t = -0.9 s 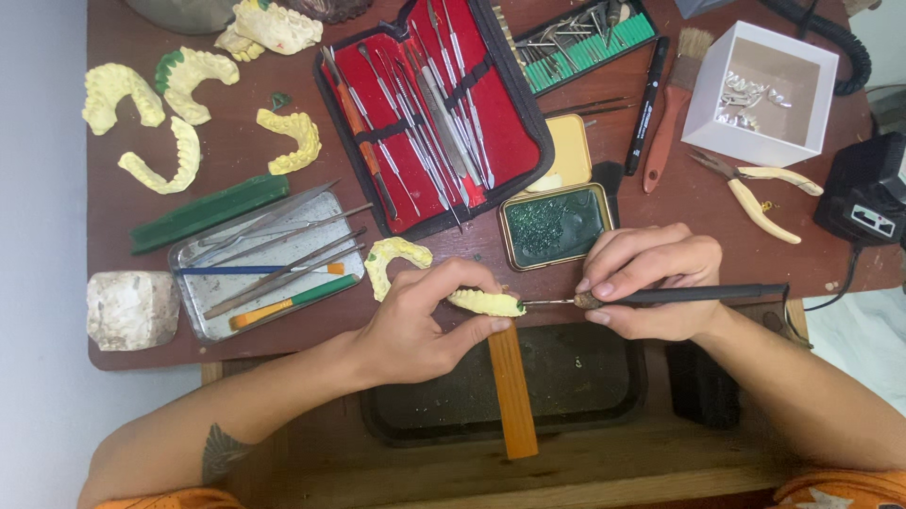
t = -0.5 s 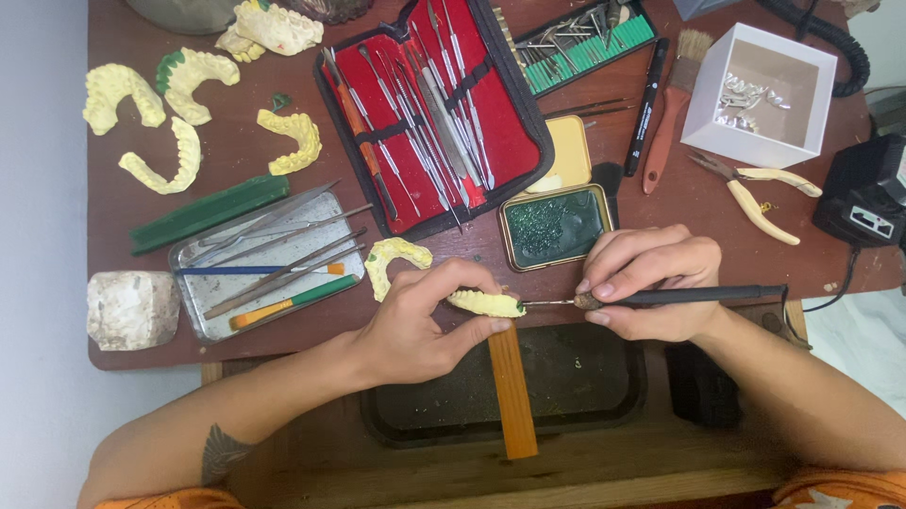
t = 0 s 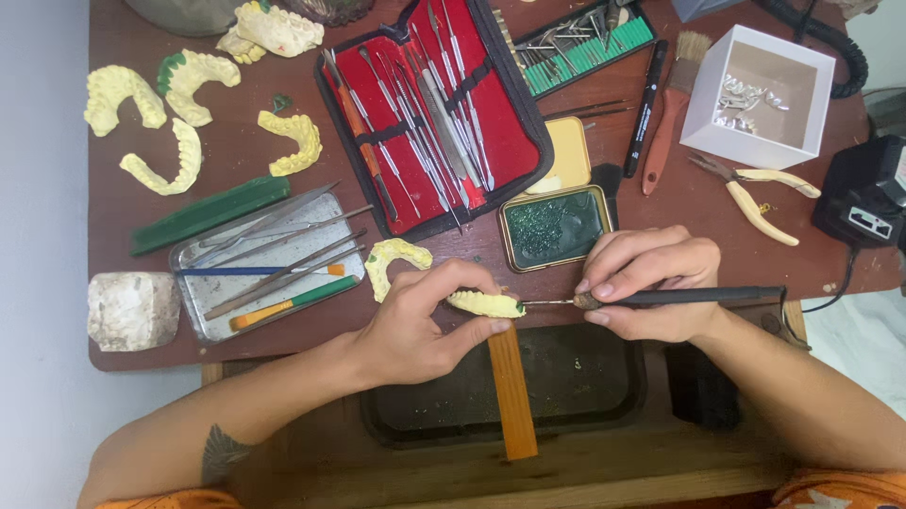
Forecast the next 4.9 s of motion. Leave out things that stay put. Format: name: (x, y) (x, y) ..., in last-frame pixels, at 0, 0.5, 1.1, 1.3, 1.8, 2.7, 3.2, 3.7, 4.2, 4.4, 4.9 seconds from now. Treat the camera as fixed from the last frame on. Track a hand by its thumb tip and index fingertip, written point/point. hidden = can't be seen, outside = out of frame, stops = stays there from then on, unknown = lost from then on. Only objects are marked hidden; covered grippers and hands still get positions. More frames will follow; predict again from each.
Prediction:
black electric wax pen: (665, 296) (664, 296) (664, 296) (665, 296) (664, 297) (666, 293) (668, 293) (670, 293) (673, 291) (687, 276) (686, 255)
left hand: (500, 319)/(497, 292) (501, 318)/(497, 293) (501, 318)/(497, 293) (499, 319)/(496, 292) (503, 317)/(497, 292) (500, 322)/(493, 296) (500, 320)/(493, 296) (500, 321)/(494, 294) (498, 320)/(491, 293) (488, 311)/(481, 275) (494, 355)/(498, 256)
right hand: (581, 316)/(596, 303) (585, 319)/(599, 304) (586, 319)/(599, 304) (585, 320)/(599, 305) (584, 319)/(598, 303) (583, 316)/(597, 300) (587, 314)/(598, 301) (588, 316)/(600, 301) (591, 312)/(602, 294) (620, 289)/(631, 269) (622, 254)/(635, 236)

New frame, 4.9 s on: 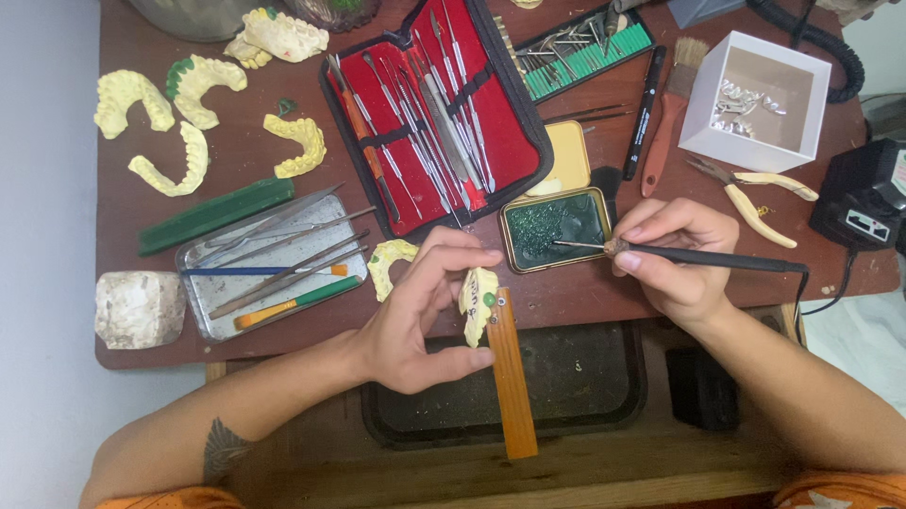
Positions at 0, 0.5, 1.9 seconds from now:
left hand: (493, 354)/(497, 257) (474, 364)/(507, 264) (497, 364)/(503, 268)
right hand: (620, 255)/(632, 238) (604, 256)/(620, 238) (598, 254)/(615, 239)

